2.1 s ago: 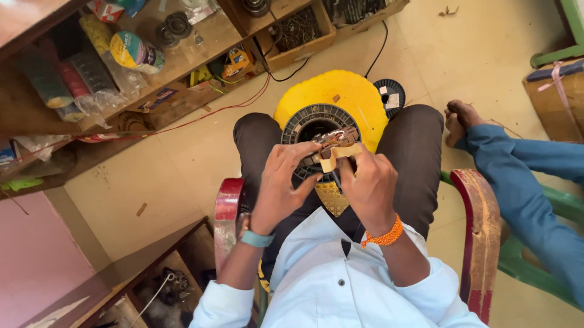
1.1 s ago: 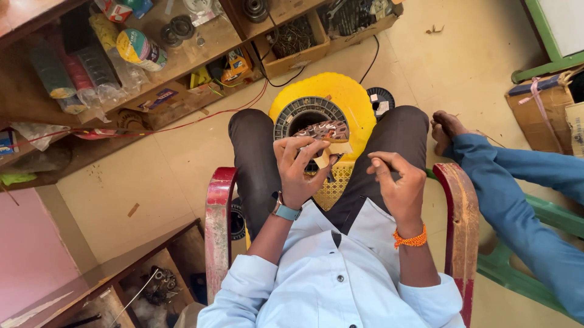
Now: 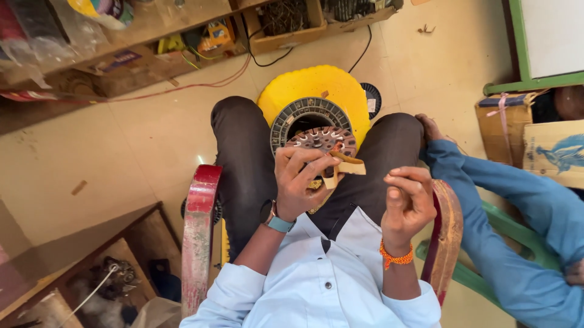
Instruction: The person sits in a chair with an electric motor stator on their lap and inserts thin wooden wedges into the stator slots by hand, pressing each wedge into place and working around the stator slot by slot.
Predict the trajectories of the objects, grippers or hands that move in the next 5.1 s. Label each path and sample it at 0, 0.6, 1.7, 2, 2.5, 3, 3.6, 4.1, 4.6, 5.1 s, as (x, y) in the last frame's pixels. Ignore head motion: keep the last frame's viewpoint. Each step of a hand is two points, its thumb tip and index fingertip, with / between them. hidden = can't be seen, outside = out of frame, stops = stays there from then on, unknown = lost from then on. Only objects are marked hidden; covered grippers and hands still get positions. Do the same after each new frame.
thin tan wedge strip: (349, 165) (360, 169) (332, 164) (337, 166) (338, 166) (334, 166) (331, 168) (329, 163) (327, 163) (319, 168)
left hand: (338, 174)/(334, 160) (338, 179)/(338, 160) (313, 172)/(314, 148) (321, 170)/(325, 156) (317, 169)/(322, 154) (319, 168)/(326, 153) (315, 168)/(323, 151) (318, 168)/(325, 152) (313, 166)/(321, 150) (313, 167)/(310, 144)
right hand: (391, 186)/(387, 180) (353, 190)/(369, 178) (324, 170)/(336, 176) (330, 173)/(339, 175) (330, 171)/(339, 174) (334, 175)/(347, 170) (315, 177)/(344, 165) (323, 170)/(334, 172) (352, 173)/(353, 160) (346, 162)/(342, 156)

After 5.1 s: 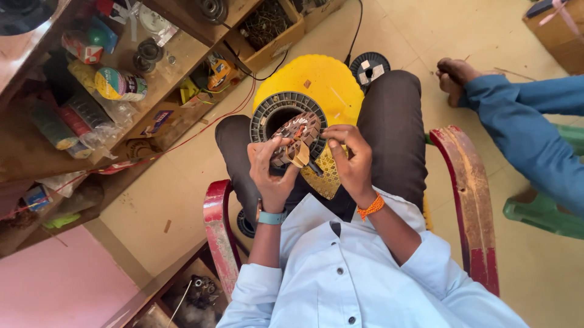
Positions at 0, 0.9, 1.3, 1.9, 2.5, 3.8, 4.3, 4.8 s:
round slotted motor stator: (294, 138) (293, 137) (291, 131) (289, 128) (291, 126) (287, 132) (294, 131) (296, 134)
thin tan wedge strip: (301, 155) (299, 148) (305, 134) (306, 130) (311, 129) (293, 146) stops
left hand: (300, 156)/(281, 137) (279, 150)/(253, 130) (280, 139)/(257, 99) (277, 125)/(248, 100) (303, 162)/(295, 158) (282, 154)/(267, 135) (283, 154)/(298, 131) (282, 148)/(291, 123)
right hand: (330, 141)/(325, 137) (310, 156)/(310, 145) (308, 166)/(307, 163) (316, 167)/(310, 162) (309, 179)/(307, 168) (361, 110)/(363, 109) (343, 158)/(337, 160) (286, 184)/(288, 182)

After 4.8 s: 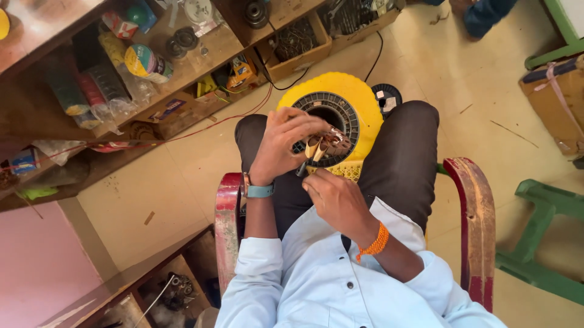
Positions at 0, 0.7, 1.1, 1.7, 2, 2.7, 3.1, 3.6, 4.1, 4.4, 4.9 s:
thin tan wedge strip: (320, 151) (329, 142) (333, 135) (329, 146) (329, 135) (317, 155) (316, 157) (317, 155) (316, 156) (315, 153) (311, 153)
left hand: (306, 150)/(323, 127) (324, 170)/(321, 165) (309, 154)/(309, 152) (316, 149)/(313, 145) (316, 163)/(294, 135) (311, 151)/(311, 112) (306, 157)/(308, 116) (314, 153)/(308, 109) (301, 154)/(325, 136) (310, 152)/(326, 135) (308, 147)/(319, 128)
right hand: (305, 184)/(307, 184) (369, 172)/(369, 168) (351, 75)/(351, 75) (408, 65)/(406, 64) (421, 62)/(423, 64) (433, 74)/(439, 55) (349, 129)/(337, 103) (343, 139)/(340, 138) (332, 165)/(328, 160) (325, 166)/(322, 158) (312, 166)/(312, 164)

